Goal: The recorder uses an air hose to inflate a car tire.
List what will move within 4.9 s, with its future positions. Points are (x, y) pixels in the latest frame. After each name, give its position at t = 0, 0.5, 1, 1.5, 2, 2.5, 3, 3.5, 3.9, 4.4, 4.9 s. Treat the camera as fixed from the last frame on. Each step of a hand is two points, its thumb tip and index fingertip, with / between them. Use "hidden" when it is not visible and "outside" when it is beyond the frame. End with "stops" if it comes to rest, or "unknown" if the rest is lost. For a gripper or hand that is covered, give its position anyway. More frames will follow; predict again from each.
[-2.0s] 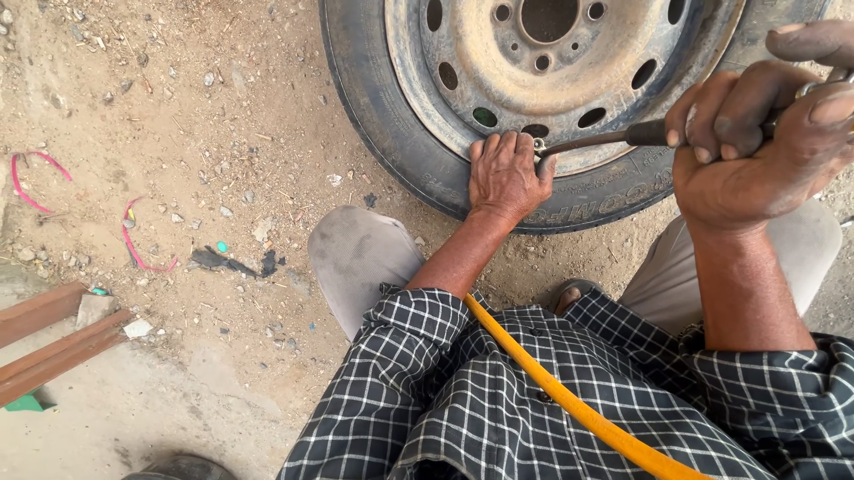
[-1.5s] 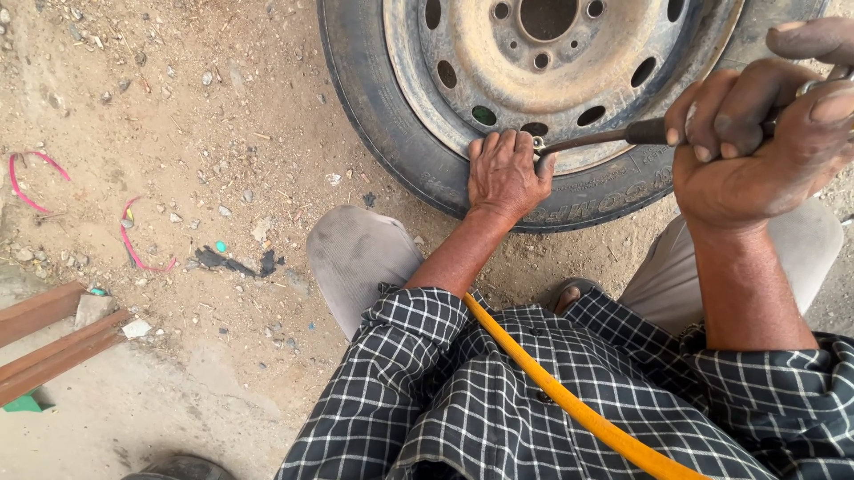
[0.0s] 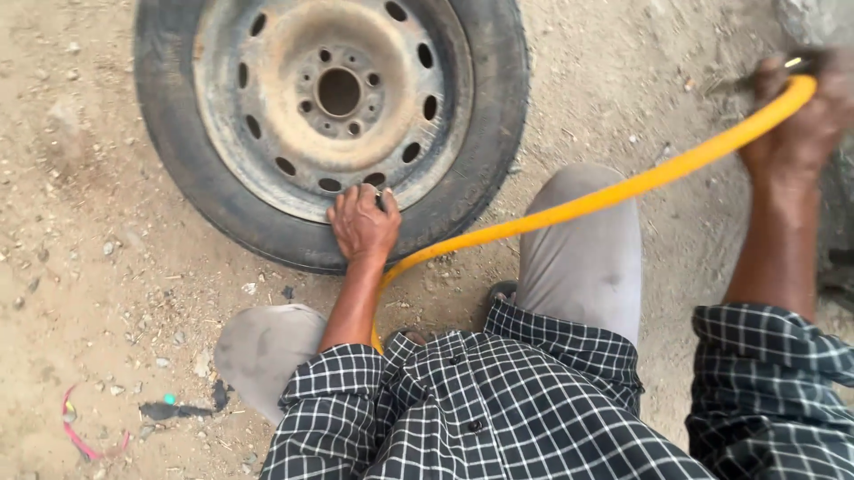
orange air hose with inflator: (600, 200) (589, 198) (564, 229) (479, 274) stops
left hand: (388, 192)/(374, 195) (391, 190)/(376, 191) (388, 196)/(375, 198) (372, 190)/(364, 193) (364, 178)/(370, 172) (374, 197)/(371, 164) (287, 184)/(276, 166) (280, 184)/(271, 168) (274, 186)/(267, 170) (267, 187)/(260, 171) (259, 190)/(252, 174)
right hand: (786, 71)/(789, 66) (753, 247)/(767, 264) (667, 215)/(680, 228) (688, 352)/(700, 360) (583, 163)/(583, 142) (366, 199)/(357, 192) (381, 195)/(372, 193) (373, 205)/(385, 188) (370, 212)/(383, 186) (372, 203)/(398, 192) (379, 202)/(399, 189)

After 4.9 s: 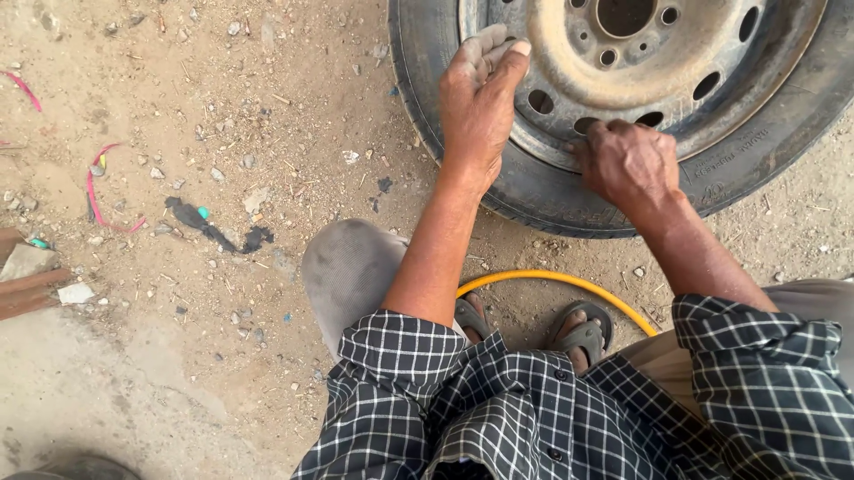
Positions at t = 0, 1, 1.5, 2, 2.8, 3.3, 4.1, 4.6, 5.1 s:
car tire on steel rim: (627, 67) (612, 36) (588, 38) outside outside outside outside outside outside
left hand: (519, 50)/(504, 29) (476, 79)/(400, 53) (434, 76)/(365, 50) (586, 98)/(487, 17) outside/(141, 342) (48, 459)/(177, 340) outside outside outside

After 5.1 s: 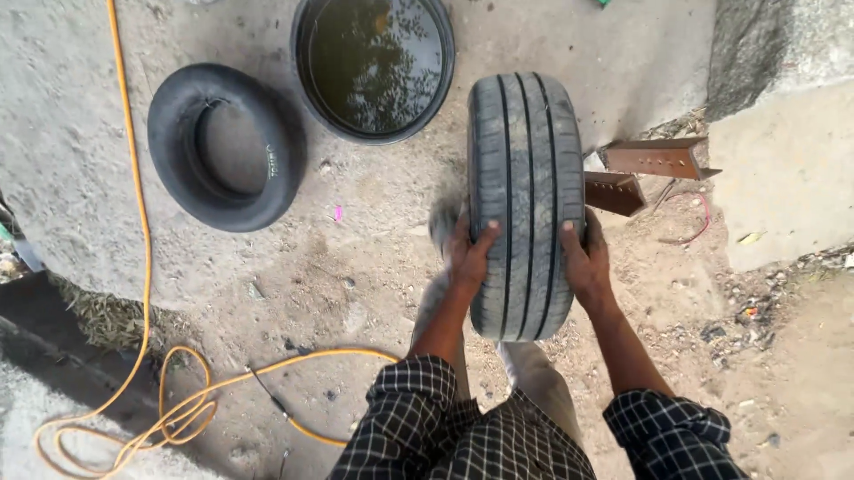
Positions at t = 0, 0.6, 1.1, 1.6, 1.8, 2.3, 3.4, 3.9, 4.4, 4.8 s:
car tire on steel rim: (524, 207) (507, 39) outside outside outside outside outside outside outside outside
left hand: (497, 226)/(485, 209) (460, 60)/(446, 70) outside outside outside outside outside outside outside outside
right hand: (566, 223)/(576, 204) (580, 31)/(615, 29) outside outside outside outside outside outside outside outside

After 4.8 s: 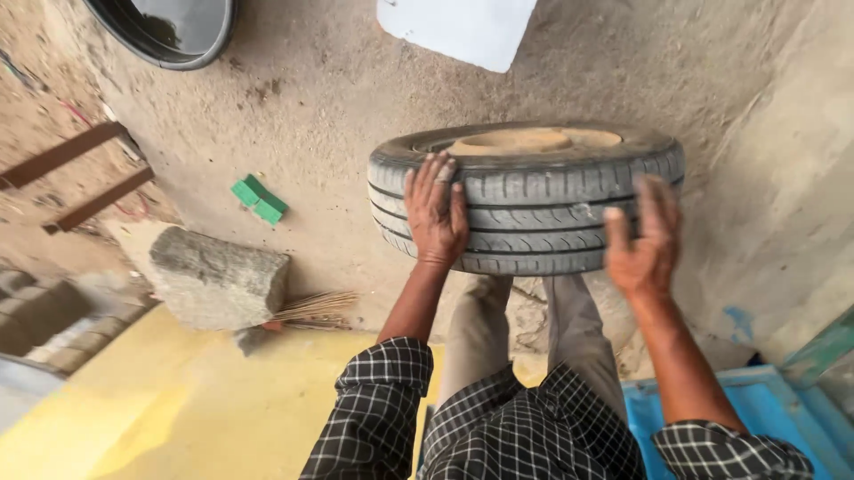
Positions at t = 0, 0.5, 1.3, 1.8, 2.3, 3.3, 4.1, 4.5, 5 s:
car tire on steel rim: (526, 197) (453, 187) (459, 219) (469, 245) (534, 205) (483, 184) (509, 218) (523, 224) (452, 205)
left hand: (454, 184)/(451, 160) (361, 192)/(359, 178) (433, 258)/(431, 255) (469, 304)/(463, 290) (513, 284)/(538, 261) (481, 288)/(509, 256) (493, 282)/(528, 258) (476, 266)/(510, 239) (458, 288)/(483, 256)
right hand: (611, 211)/(640, 180) (519, 167)/(549, 137) (540, 200)/(554, 157) (551, 275)/(581, 223) (558, 150)/(579, 155) (559, 152)/(578, 159) (506, 176)/(537, 183) (533, 179)/(561, 187) (526, 181)/(540, 191)

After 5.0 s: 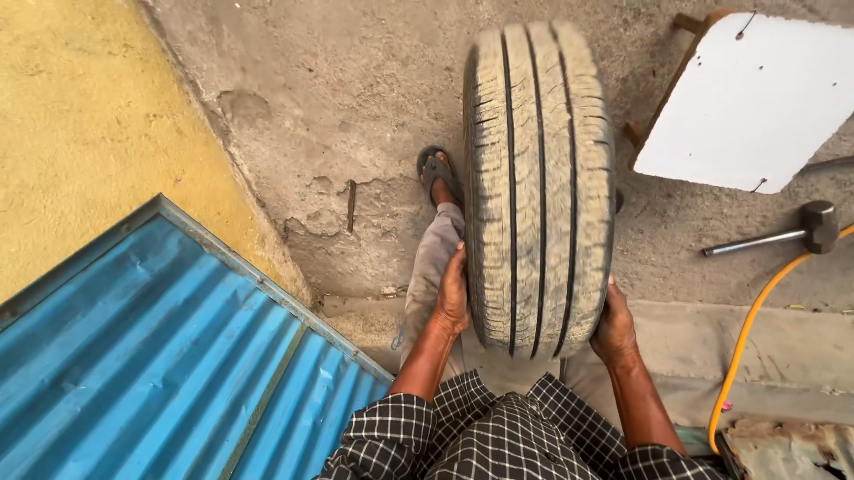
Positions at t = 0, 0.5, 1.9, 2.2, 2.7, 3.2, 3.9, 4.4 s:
car tire on steel rim: (539, 189) (531, 154) (500, 167) (516, 166) (519, 167) (524, 167) (530, 158) (531, 172)
left hand: (460, 244)/(490, 242) (440, 240)/(466, 231) (435, 189)/(444, 212) (452, 195)/(459, 207) (456, 201)/(458, 198) (464, 209)/(462, 205) (475, 224)/(474, 223) (477, 251)/(478, 243)
right hand: (609, 278)/(578, 273) (611, 263)/(579, 255) (586, 259)/(558, 263) (557, 233)/(578, 189) (555, 193)/(593, 176) (564, 235)/(592, 182) (532, 215)/(573, 152) (544, 213)/(570, 168)

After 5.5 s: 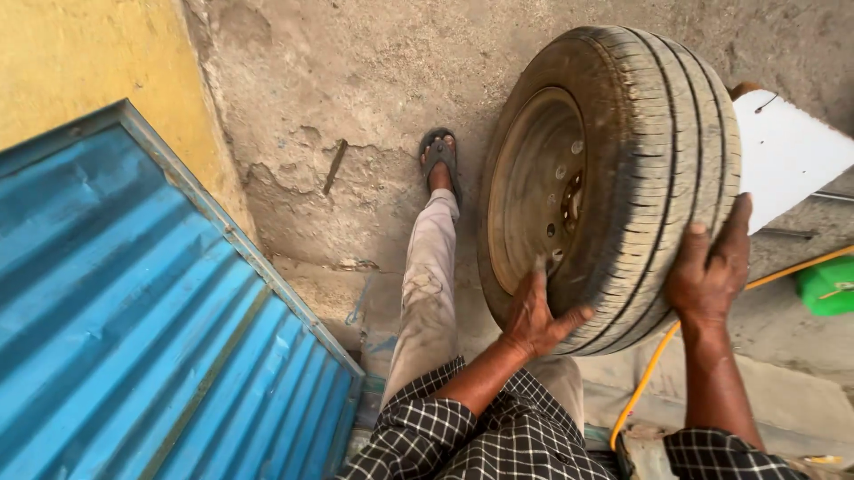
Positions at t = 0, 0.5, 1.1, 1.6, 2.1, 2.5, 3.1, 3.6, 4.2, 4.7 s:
car tire on steel rim: (608, 189) (601, 172) (630, 163) (605, 161) (624, 185) (649, 160) (647, 140) (645, 164) (640, 174) (693, 152)
left hand: (587, 313)/(539, 255) (603, 312)/(553, 241) (592, 185)/(552, 143) (497, 224)/(521, 234) (548, 146)/(529, 152) (559, 252)/(537, 211) (523, 191)/(501, 170) (542, 164)/(504, 154) (568, 248)/(544, 206) (648, 138)/(581, 115)
right hand: (695, 225)/(746, 199) (710, 177)/(762, 155) (686, 254)/(634, 223) (655, 266)/(611, 251) (739, 205)/(672, 202) (718, 262)/(663, 226) (670, 250)/(628, 224) (738, 213)/(669, 199) (708, 243)/(647, 245) (739, 250)/(709, 205)

